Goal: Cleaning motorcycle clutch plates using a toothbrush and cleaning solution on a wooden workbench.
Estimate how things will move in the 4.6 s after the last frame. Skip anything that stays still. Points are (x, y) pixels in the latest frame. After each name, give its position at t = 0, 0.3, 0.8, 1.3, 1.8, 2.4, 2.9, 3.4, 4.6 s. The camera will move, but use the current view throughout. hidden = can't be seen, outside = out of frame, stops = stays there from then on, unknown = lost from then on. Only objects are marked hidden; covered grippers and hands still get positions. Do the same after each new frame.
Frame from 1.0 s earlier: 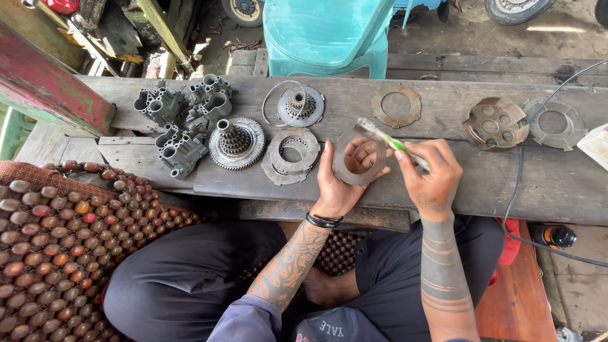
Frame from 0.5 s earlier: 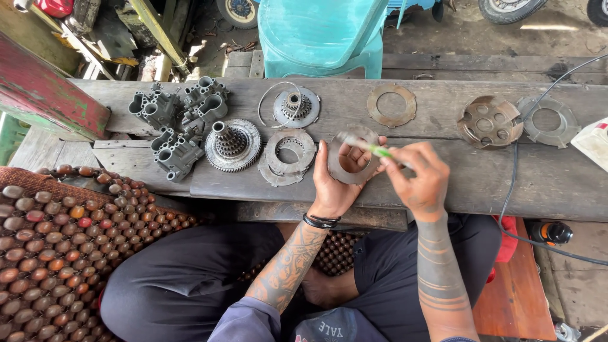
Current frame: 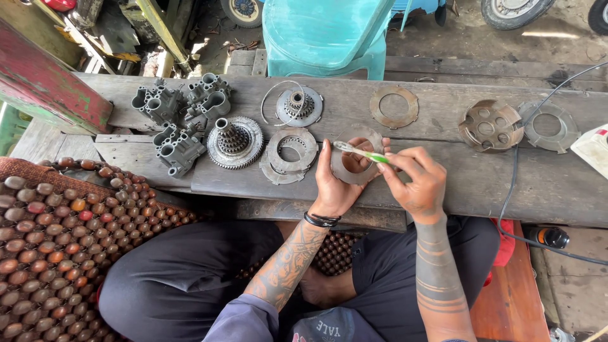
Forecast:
green and white toothbrush: (372, 156) (371, 157) (382, 152) (393, 146) (378, 154) (382, 150) (372, 160) (392, 146) (393, 147)

